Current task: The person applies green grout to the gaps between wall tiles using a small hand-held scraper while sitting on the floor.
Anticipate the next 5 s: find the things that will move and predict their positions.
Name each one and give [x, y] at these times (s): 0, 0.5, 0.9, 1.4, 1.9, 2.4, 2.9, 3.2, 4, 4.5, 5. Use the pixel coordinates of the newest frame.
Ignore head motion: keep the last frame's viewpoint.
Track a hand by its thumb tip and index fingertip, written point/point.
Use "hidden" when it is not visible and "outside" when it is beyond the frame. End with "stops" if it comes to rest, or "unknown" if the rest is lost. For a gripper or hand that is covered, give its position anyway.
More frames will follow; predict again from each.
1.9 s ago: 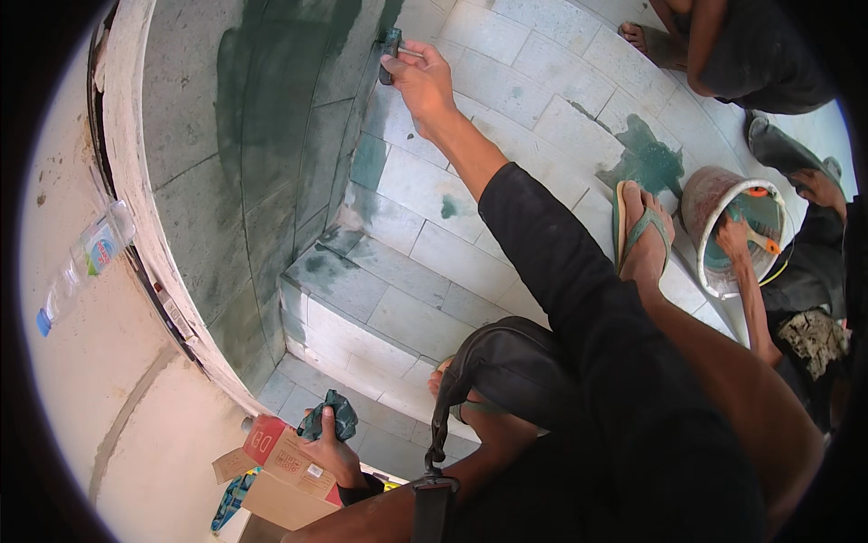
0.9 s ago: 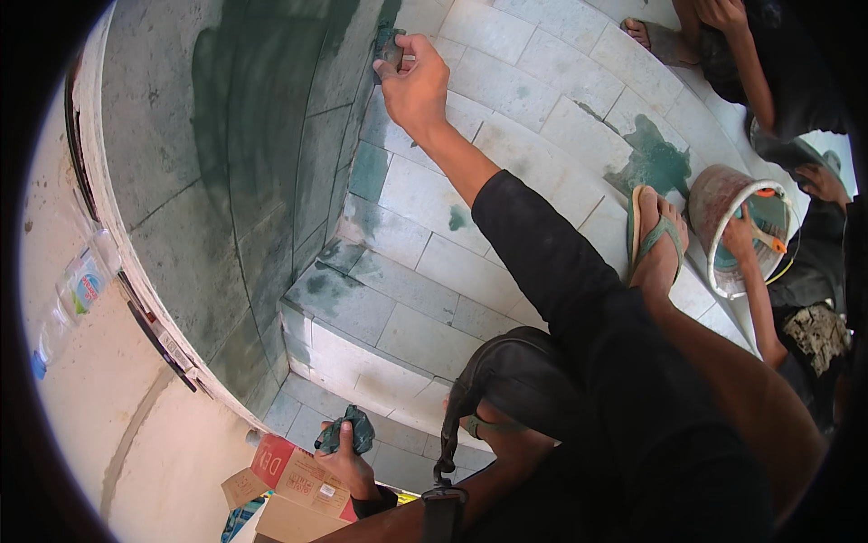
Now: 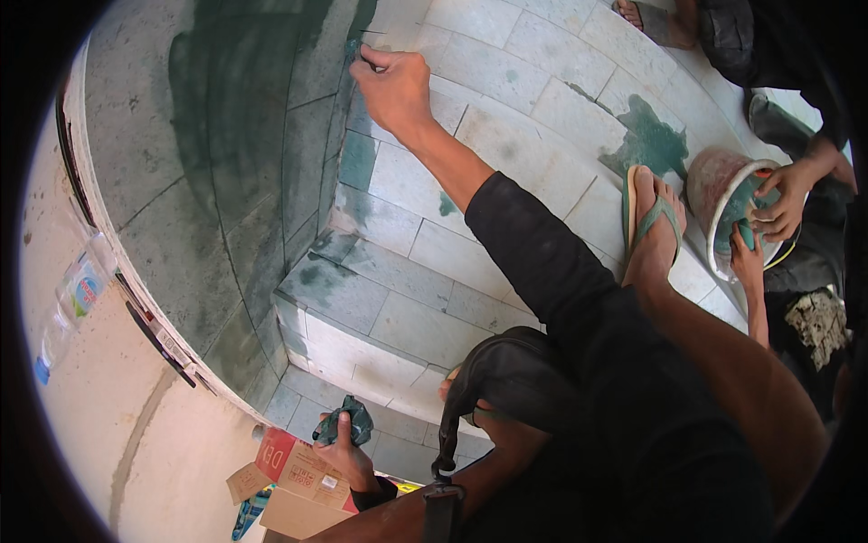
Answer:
dark rubber grout scraper: [357, 53] [363, 28] [315, 39] [324, 34] [337, 72] [367, 59] [357, 54] [348, 79] [370, 52] [364, 72] [358, 82]
right hand: [354, 67]/[361, 53] [368, 41]/[374, 29] [302, 61]/[324, 19] [318, 62]/[328, 25] [336, 91]/[340, 66] [364, 62]/[377, 43] [343, 71]/[367, 55] [338, 87]/[349, 80] [377, 30]/[370, 53] [373, 53]/[365, 64] [362, 58]/[354, 81]

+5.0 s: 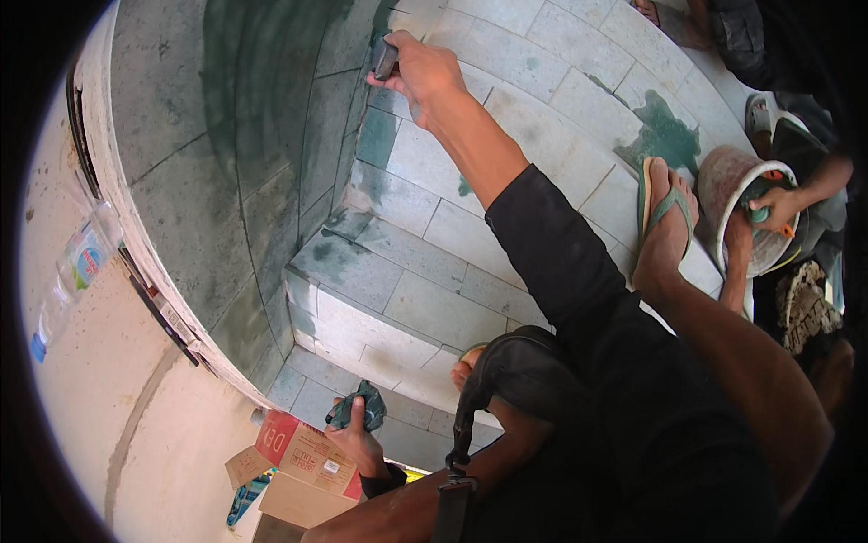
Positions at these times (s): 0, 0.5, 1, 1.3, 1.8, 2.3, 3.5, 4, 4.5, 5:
dark rubber grout scraper: [384, 58] [383, 57] [399, 39] [380, 57] [367, 80] [373, 193] [379, 370] [379, 367] [374, 384] [400, 124]
left hand: [358, 398]/[359, 405] [357, 397]/[358, 405] [355, 400]/[357, 408] [356, 398]/[357, 405] [355, 402]/[344, 397] [358, 398]/[355, 393] [352, 402]/[342, 397] [358, 403]/[346, 397] [352, 404]/[344, 398] [343, 398]/[345, 406]
right hand: [390, 34]/[379, 57] [393, 34]/[384, 51] [406, 17]/[394, 35] [381, 37]/[377, 59] [376, 62]/[362, 70] [376, 167]/[373, 193] [370, 372]/[378, 371] [376, 381]/[374, 367] [376, 392]/[366, 378] [401, 123]/[393, 114]

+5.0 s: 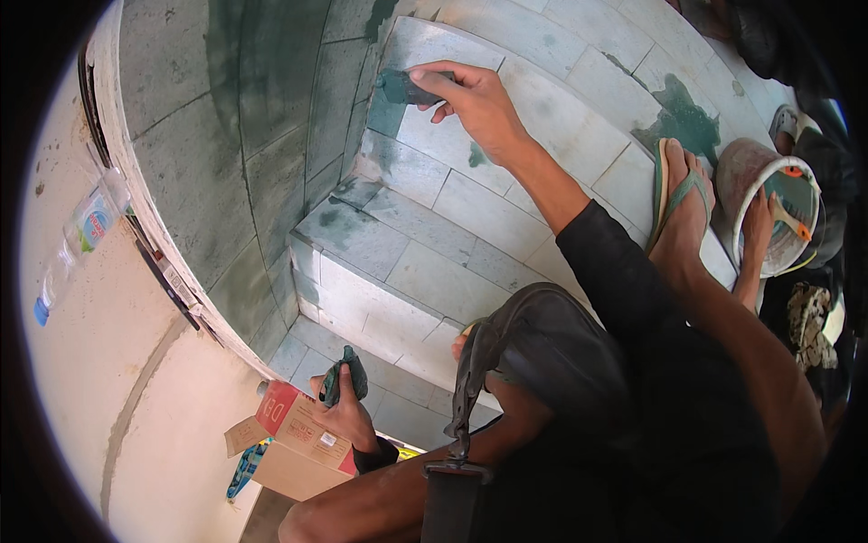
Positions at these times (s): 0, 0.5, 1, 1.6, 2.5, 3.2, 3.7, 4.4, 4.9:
dark rubber grout scraper: [411, 88] [384, 59] [377, 71] [381, 65] [380, 70] [377, 100] [381, 109] [354, 127] [367, 115]
left hand: [341, 367]/[342, 376] [347, 368]/[347, 377] [350, 368]/[349, 374] [351, 366]/[349, 374] [353, 368]/[352, 373] [357, 368]/[356, 371] [354, 369]/[352, 376] [359, 370]/[359, 371] [360, 367]/[359, 369]
right hand: [411, 86]/[405, 79] [380, 62]/[393, 51] [364, 77]/[384, 58] [375, 77]/[383, 50] [378, 74]/[386, 55] [367, 112]/[373, 89] [369, 105]/[383, 91] [351, 118]/[363, 110] [362, 127]/[363, 105]

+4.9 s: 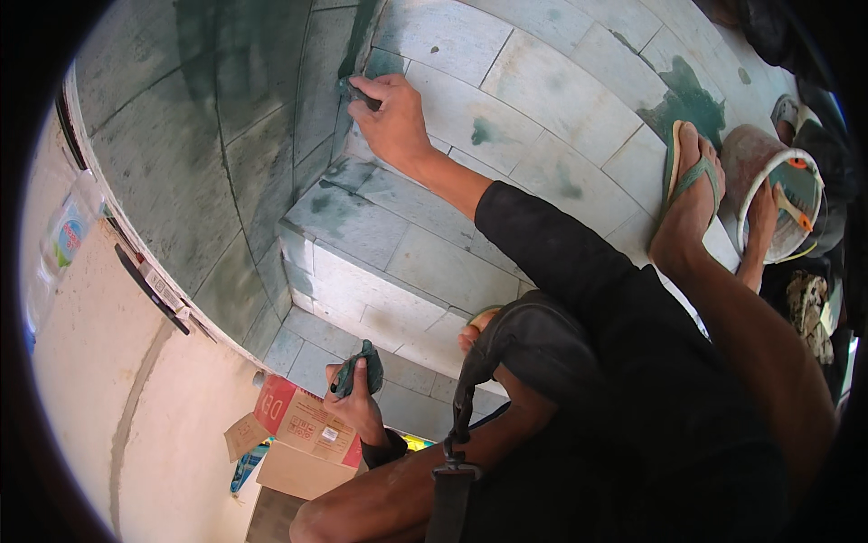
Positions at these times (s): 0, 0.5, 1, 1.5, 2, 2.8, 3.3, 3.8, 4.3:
dark rubber grout scraper: [358, 94] [359, 72] [374, 48] [379, 50] [346, 71] [358, 88] [359, 110] [353, 118] [354, 119]
right hand: [353, 107]/[353, 83] [355, 86]/[354, 62] [365, 62]/[372, 35] [375, 57]/[382, 40] [350, 47]/[341, 64] [354, 101]/[355, 79] [354, 94]/[363, 88] [348, 109]/[351, 101] [352, 137]/[346, 116]

